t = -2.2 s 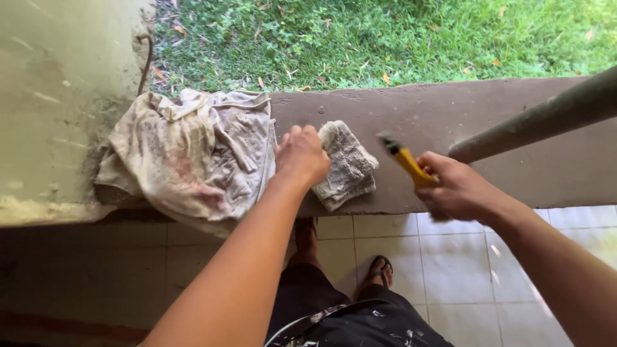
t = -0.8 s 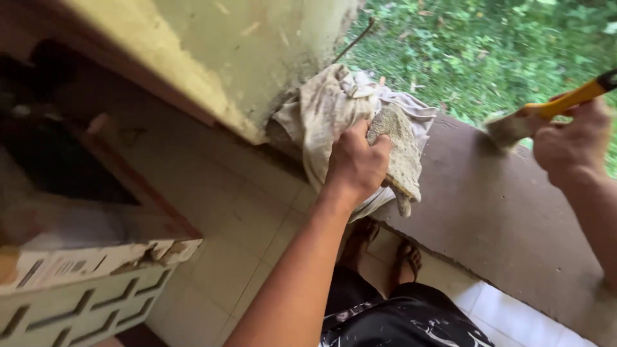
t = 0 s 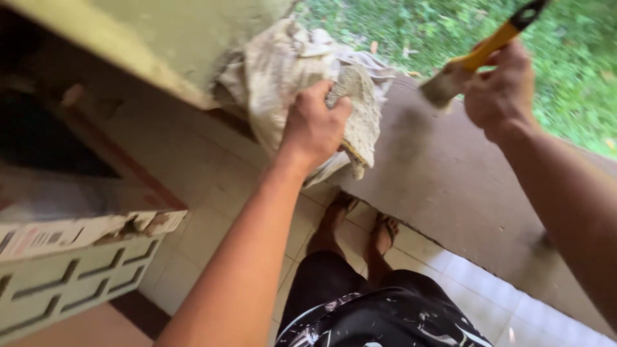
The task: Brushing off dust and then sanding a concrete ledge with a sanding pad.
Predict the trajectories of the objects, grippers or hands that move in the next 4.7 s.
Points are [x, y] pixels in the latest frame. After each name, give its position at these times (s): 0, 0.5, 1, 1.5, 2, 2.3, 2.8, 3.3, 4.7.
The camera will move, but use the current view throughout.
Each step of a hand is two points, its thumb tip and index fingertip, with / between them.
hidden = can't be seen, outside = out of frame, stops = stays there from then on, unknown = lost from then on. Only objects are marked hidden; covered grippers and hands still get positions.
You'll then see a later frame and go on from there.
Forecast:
yellow-handled paintbrush: [474, 61] [442, 133] [465, 193] [569, 99] [522, 201] [572, 132] [513, 190] [510, 236] [615, 135]
small folded grey sanding pad: [356, 116] [397, 109] [435, 93] [414, 108] [420, 116] [423, 123] [440, 128] [445, 130] [421, 148]
left hand: [346, 97]/[342, 93] [391, 86]/[389, 82] [432, 72]/[429, 80] [412, 86]/[406, 89] [419, 91]/[419, 92] [421, 100]/[420, 97] [440, 104]/[441, 99] [446, 107]/[447, 101] [420, 131]/[419, 122]
right hand: [462, 70]/[479, 46] [448, 139]/[441, 126] [451, 205]/[458, 185] [547, 106]/[561, 90] [524, 216]/[523, 193] [556, 138]/[566, 124] [509, 181]/[517, 181] [499, 228]/[505, 229] [602, 128]/[610, 126]

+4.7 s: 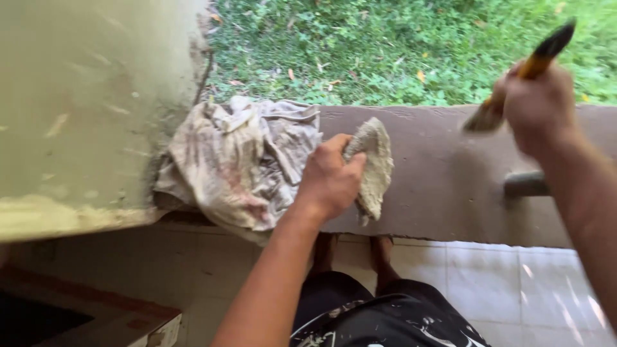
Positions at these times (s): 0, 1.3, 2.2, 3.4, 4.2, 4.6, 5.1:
yellow-handled paintbrush: [513, 83] [437, 65] [380, 108] [451, 78] [510, 62] [477, 176] [473, 173]
small folded grey sanding pad: [372, 167] [325, 174] [307, 179] [349, 182] [378, 173] [376, 159] [373, 161]
left hand: [363, 153]/[358, 144] [311, 165]/[297, 154] [292, 169]/[285, 165] [337, 167]/[324, 151] [369, 158]/[365, 148] [369, 144]/[366, 135] [366, 146]/[363, 139]
right hand: [501, 82]/[506, 78] [427, 54]/[438, 42] [379, 103]/[374, 106] [449, 66]/[449, 65] [508, 47]/[505, 57] [464, 162]/[469, 170] [465, 166]/[463, 169]

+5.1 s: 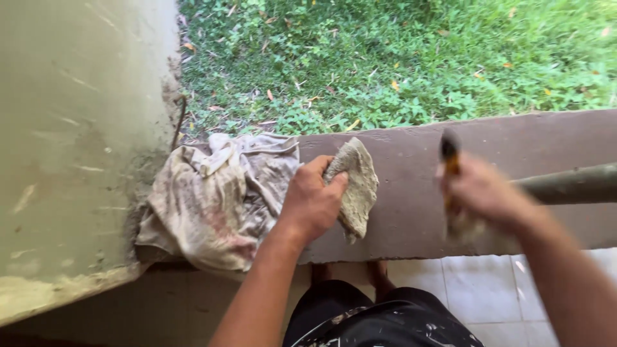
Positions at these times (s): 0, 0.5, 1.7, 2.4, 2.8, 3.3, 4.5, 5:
yellow-handled paintbrush: [453, 188] [456, 82] [605, 174] [611, 168] stops
small folded grey sanding pad: [355, 187] [366, 207] [440, 274] [482, 279] [415, 238] [351, 170] [354, 198] [342, 163]
left hand: [346, 173]/[343, 165] [358, 194]/[354, 182] [441, 266]/[427, 246] [481, 272]/[465, 248] [389, 232]/[385, 207] [356, 220]/[338, 162] [348, 228]/[342, 191] [335, 194]/[331, 160]
right hand: [444, 180]/[443, 183] [448, 73]/[451, 80] [575, 186]/[572, 176] [516, 310]/[519, 273] [425, 296]/[410, 233] [357, 212]/[340, 169] [371, 231]/[350, 195] [358, 200]/[340, 160]

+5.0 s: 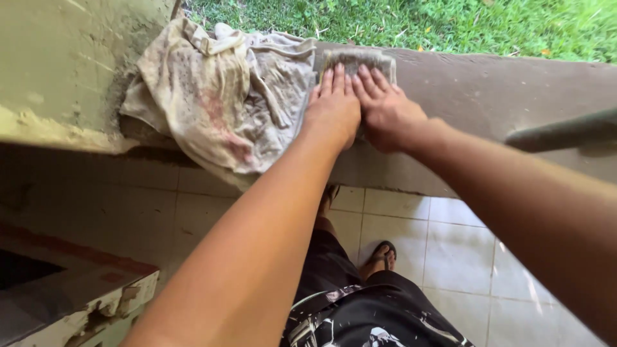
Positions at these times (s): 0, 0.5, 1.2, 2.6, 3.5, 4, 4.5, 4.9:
small folded grey sanding pad: [357, 81] [378, 158] [368, 86] [388, 138] [376, 74] [400, 161] [379, 70] [389, 113]
left hand: [342, 115]/[345, 77] [364, 194]/[366, 152] [351, 121]/[358, 79] [373, 173]/[376, 135] [362, 101]/[364, 63] [386, 197]/[392, 153] [363, 101]/[369, 62] [373, 146]/[379, 105]
right hand: [365, 126]/[355, 78] [385, 203]/[376, 157] [374, 132]/[366, 84] [399, 182]/[388, 135] [386, 118]/[373, 68] [411, 205]/[399, 162] [378, 121]/[374, 66] [393, 158]/[386, 110]

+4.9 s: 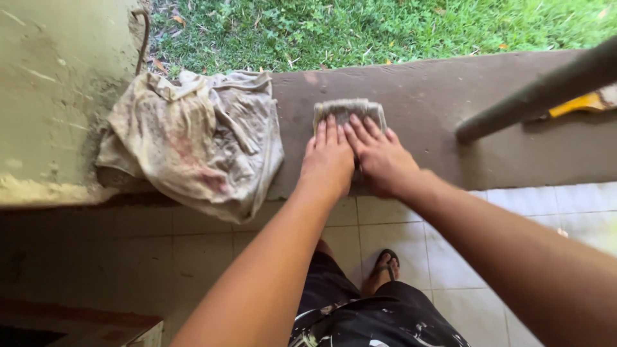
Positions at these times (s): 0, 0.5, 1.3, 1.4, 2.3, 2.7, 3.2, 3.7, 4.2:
small folded grey sanding pad: [348, 128] [356, 145] [333, 136] [332, 151] [349, 166] [333, 133] [318, 97] [362, 161] [323, 83]
left hand: [340, 160]/[338, 122] [351, 178]/[347, 140] [327, 162]/[328, 134] [324, 180]/[324, 148] [341, 198]/[339, 163] [323, 177]/[323, 133] [316, 120]/[312, 94] [359, 190]/[353, 157] [318, 109]/[314, 82]
right hand: [360, 169]/[346, 126] [370, 186]/[355, 143] [344, 185]/[332, 137] [341, 193]/[331, 146] [368, 208]/[349, 167] [348, 175]/[328, 133] [330, 139]/[315, 97] [379, 200]/[359, 160] [332, 132]/[318, 85]

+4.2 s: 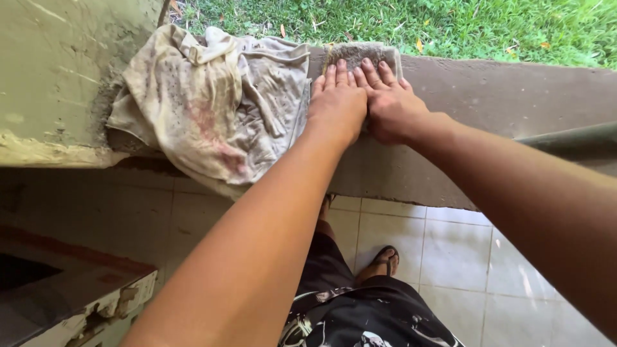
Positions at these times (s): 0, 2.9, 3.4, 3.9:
small folded grey sanding pad: [362, 73] [386, 121] [383, 120] [380, 122]
left hand: [351, 102]/[351, 70] [373, 145]/[370, 110] [377, 140]/[370, 110] [371, 143]/[366, 113]

